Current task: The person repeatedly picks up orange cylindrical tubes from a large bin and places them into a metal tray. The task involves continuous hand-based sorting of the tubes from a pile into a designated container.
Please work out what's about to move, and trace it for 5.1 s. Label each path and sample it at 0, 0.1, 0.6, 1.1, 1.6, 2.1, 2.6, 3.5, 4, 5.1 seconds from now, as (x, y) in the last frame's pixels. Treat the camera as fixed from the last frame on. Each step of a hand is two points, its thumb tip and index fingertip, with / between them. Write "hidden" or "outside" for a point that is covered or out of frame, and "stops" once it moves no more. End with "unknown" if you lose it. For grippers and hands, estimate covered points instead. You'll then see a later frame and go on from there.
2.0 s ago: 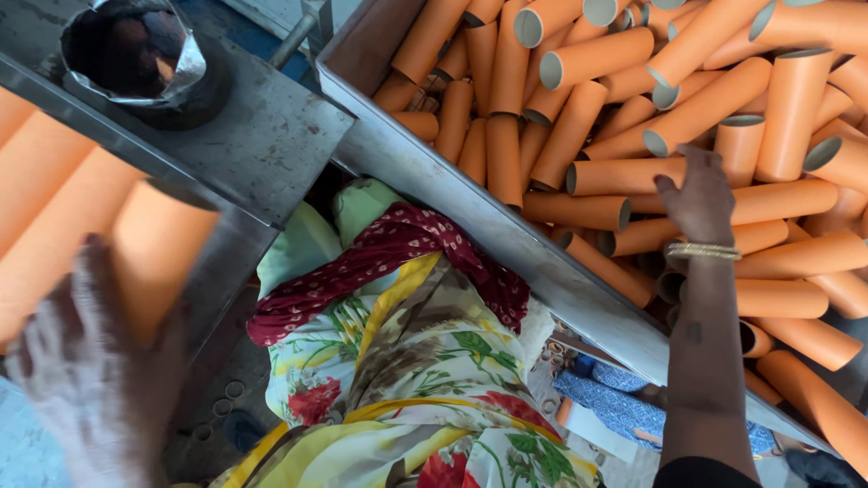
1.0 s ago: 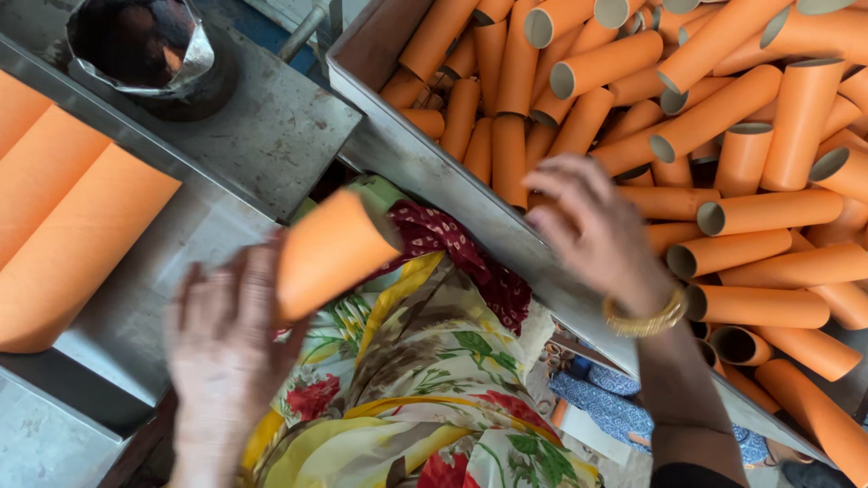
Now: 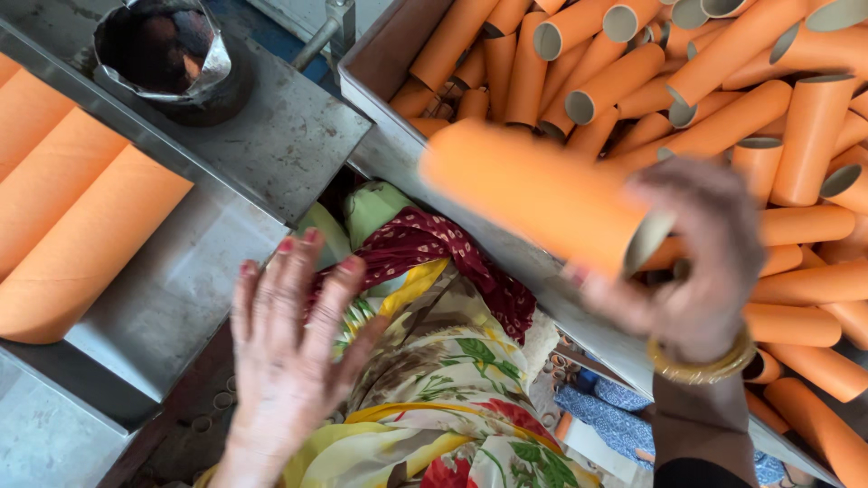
orange cardboard tube: (542, 197) (435, 302) (174, 271) outside stops
orange cardboard tube: (591, 136) (591, 136) (584, 149) (586, 126) (330, 274) (162, 258) outside stops
orange cardboard tube: (614, 84) (614, 84) (614, 84) (614, 84) (614, 84) (622, 81) (391, 259) (153, 266) (28, 244) (28, 244)
orange cardboard tube: (518, 170) (518, 170) (518, 170) (518, 170) (518, 170) (518, 170) (518, 170) (520, 157) (386, 336) (151, 268)
left hand: (381, 322)/(349, 257) (396, 341)/(382, 276) (185, 315)/(114, 275) (211, 307)/(142, 258) (308, 322)/(275, 248) (171, 311)/(103, 274) (371, 324)/(311, 271) (176, 318)/(101, 275) (358, 344)/(356, 276) (166, 322)/(92, 290)
right hand: (574, 249)/(622, 189) (511, 375)/(516, 289) (542, 203)/(550, 175) (637, 121)/(623, 94) (472, 193)/(451, 168) (593, 137)/(623, 92) (479, 298)/(505, 266) (547, 160)/(527, 138) (460, 307)/(419, 300) (554, 107)/(555, 104)

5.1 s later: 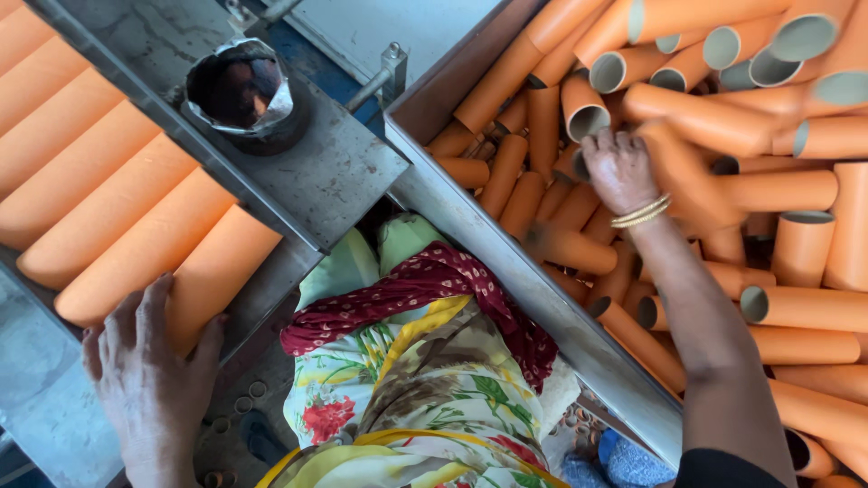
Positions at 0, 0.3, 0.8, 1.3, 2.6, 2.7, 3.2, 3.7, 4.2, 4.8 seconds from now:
orange cardboard tube: (217, 271) (218, 283) (178, 297) outside stops
orange cardboard tube: (583, 108) (500, 147) (513, 203) (315, 198) (54, 251) stops
orange cardboard tube: (572, 164) (531, 192) (546, 242) (396, 254) (196, 297) (76, 306) stops
orange cardboard tube: hidden hidden hidden hidden (595, 155) (577, 138) (268, 295) (210, 282) (197, 295) (77, 293)
left hand: (220, 321)/(165, 285) (221, 324)/(168, 285) (226, 333)/(171, 288) (270, 364)/(181, 318) (252, 309)/(192, 254) (287, 321)/(226, 261) (294, 325)/(230, 264) (236, 304)/(182, 267) (233, 309)/(178, 271) (368, 414)/(382, 314)
right hand: (597, 151)/(598, 149) (582, 162)/(571, 151) (583, 186)/(574, 173) (543, 163)/(543, 161) (614, 164)/(607, 149) (619, 170)/(610, 165) (496, 184)/(488, 150) (520, 227)/(512, 201) (536, 221)/(541, 185) (525, 453)/(497, 321)

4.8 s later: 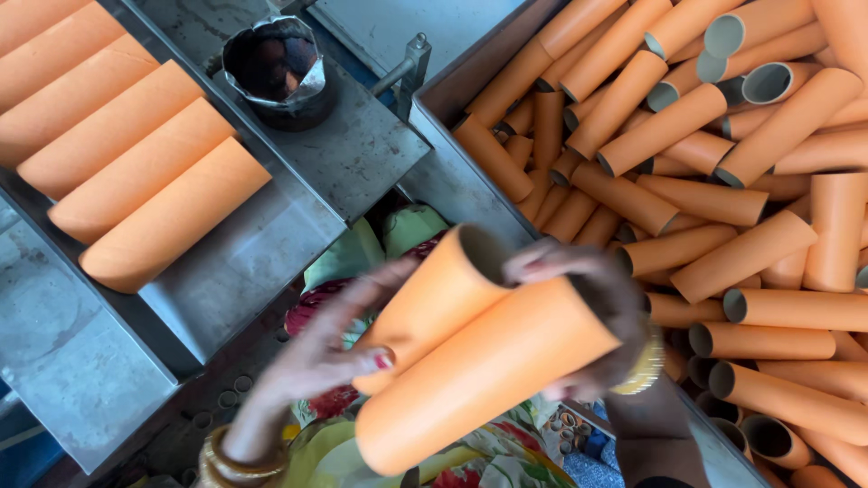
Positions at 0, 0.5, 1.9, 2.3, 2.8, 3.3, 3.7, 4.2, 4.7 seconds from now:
orange cardboard tube: (431, 305) (270, 234) (162, 135) stops
orange cardboard tube: (488, 373) (575, 232) (258, 222) (266, 229) (199, 180) stops
orange cardboard tube: hidden hidden hidden hidden (575, 190) (365, 271) (240, 214) (247, 213) (126, 131)
left hand: (396, 359)/(409, 273) (288, 276)/(226, 213) (244, 280)/(196, 240) (242, 288)/(185, 247) (255, 275)/(210, 231) (407, 318)/(354, 236) (252, 256)/(197, 195) (246, 258)/(197, 209) (285, 262)/(248, 206)
right hand: (551, 393)/(532, 268) (618, 259)/(669, 195) (524, 211)/(523, 196) (621, 222)/(622, 182) (587, 235)/(602, 181) (482, 280)/(462, 238) (533, 181)/(518, 141) (542, 178)/(520, 158) (713, 168)/(718, 159)

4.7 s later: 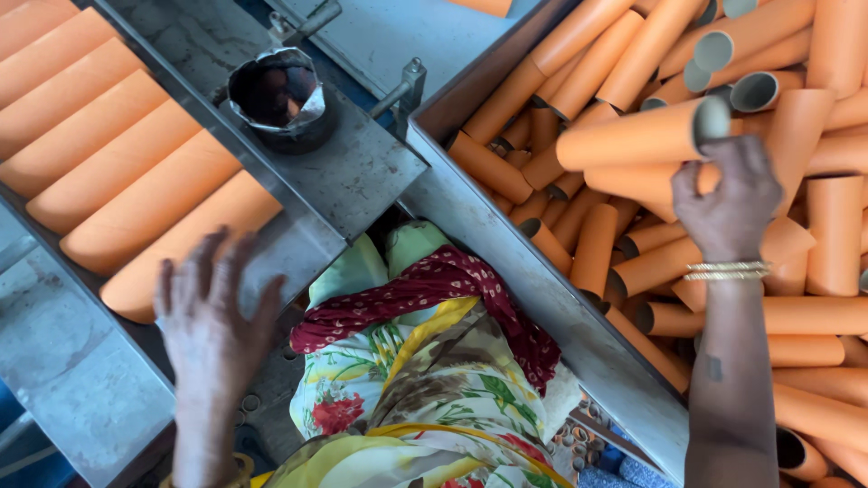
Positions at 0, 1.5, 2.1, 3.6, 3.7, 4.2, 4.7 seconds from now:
orange cardboard tube: (640, 136) (183, 202) stops
orange cardboard tube: (640, 183) (331, 257) (249, 244) (155, 215) stops
orange cardboard tube: hidden hidden hidden (243, 237) (219, 231) (100, 193) (100, 193)
orange cardboard tube: hidden hidden hidden (279, 275) (273, 266) (251, 255) (245, 255)
orange cardboard tube: hidden hidden hidden hidden hidden (547, 157) (576, 122)
left hand: (282, 283)/(244, 230) (320, 300)/(281, 231) (242, 290)/(194, 255) (297, 313)/(233, 247) (281, 305)/(220, 245) (256, 288)/(203, 249) (247, 286)/(201, 245)
right hand: (700, 172)/(705, 164) (551, 202)/(558, 183) (533, 222)/(552, 218) (346, 229)/(333, 209) (419, 199)/(412, 182) (569, 192)/(595, 155) (644, 134)/(643, 121)

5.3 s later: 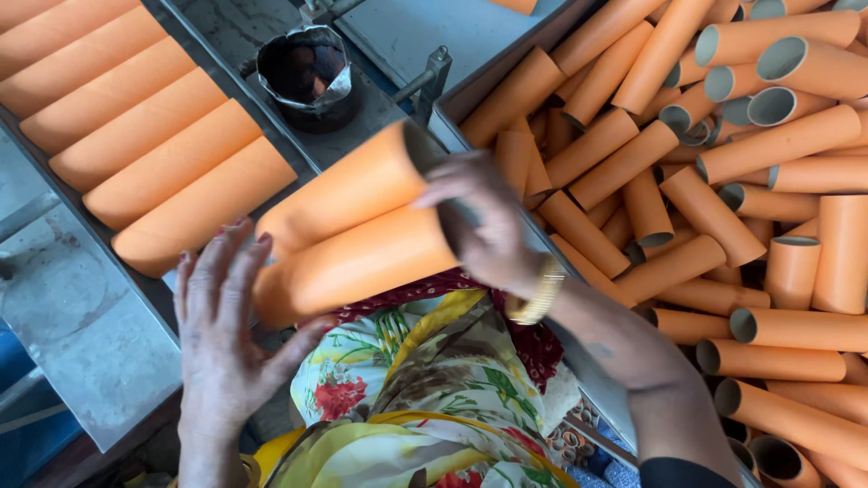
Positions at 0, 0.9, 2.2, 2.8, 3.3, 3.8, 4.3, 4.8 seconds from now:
orange cardboard tube: (346, 190) (259, 222) (164, 186) (164, 186) (164, 186) (164, 186) hidden hidden
orange cardboard tube: (359, 264) (307, 259) (196, 225) stops
orange cardboard tube: hidden hidden (619, 141) (385, 296) (250, 237) (133, 206) stops
orange cardboard tube: hidden hidden (571, 215) (395, 377) (376, 296) (323, 237) (284, 204) (285, 203)
left hand: (329, 326)/(261, 242) (316, 293)/(266, 229) (402, 325)/(371, 252) (376, 345)/(355, 255) (268, 276)/(223, 229) (295, 300)/(250, 241) (263, 269)/(206, 220) (258, 267)/(201, 221)
right hand: (447, 202)/(429, 200) (540, 112)/(577, 63) (690, 222)/(772, 182) (451, 323)/(440, 306) (441, 283)/(422, 286) (330, 237)/(290, 216) (559, 171)/(574, 124) (542, 160)/(559, 134)

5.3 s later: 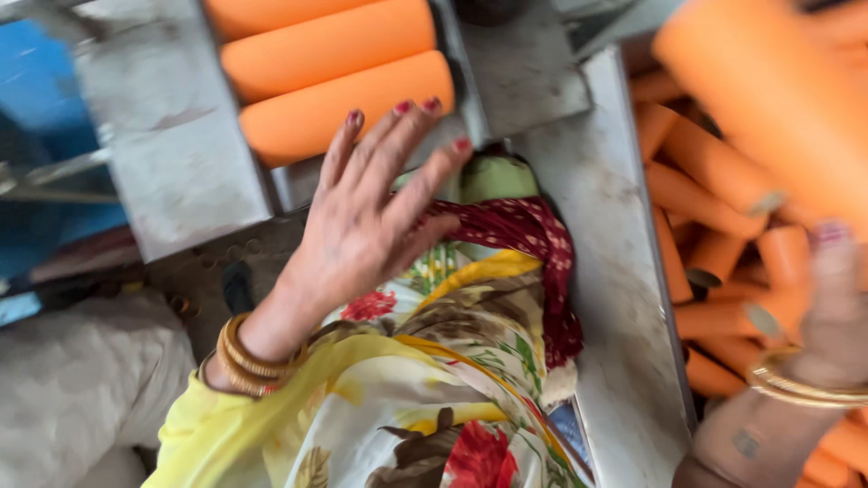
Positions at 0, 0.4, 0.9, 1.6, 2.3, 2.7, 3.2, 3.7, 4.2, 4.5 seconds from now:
orange cardboard tube: (773, 108) (423, 176) (369, 109) (388, 95) (298, 4) stops
orange cardboard tube: hidden hidden hidden hidden (462, 131) (245, 93) (331, 59) (395, 27) (415, 20) (415, 20)
orange cardboard tube: hidden hidden hidden hidden (530, 165) (375, 130) (381, 101) stops
orange cardboard tube: hidden hidden hidden hidden hidden hidden hidden (779, 253) outside (580, 229)
left hand: (451, 225)/(454, 144) (432, 199)/(464, 121) (365, 148)/(341, 68) (358, 142)/(325, 64) (273, 120)/(265, 53) (315, 152)/(253, 52) (312, 100)/(324, 18) (354, 91)/(317, 26) (448, 195)/(453, 121) (578, 307)/(585, 173)
right hand: (760, 212)/(818, 172) (657, 194)/(705, 143) (660, 165)/(708, 129) (675, 167)/(694, 145) (576, 126)/(580, 100) (400, 106)/(394, 50) (666, 177)/(681, 143) (741, 247)/(808, 223) (843, 239)/outside (595, 292)/(633, 206)

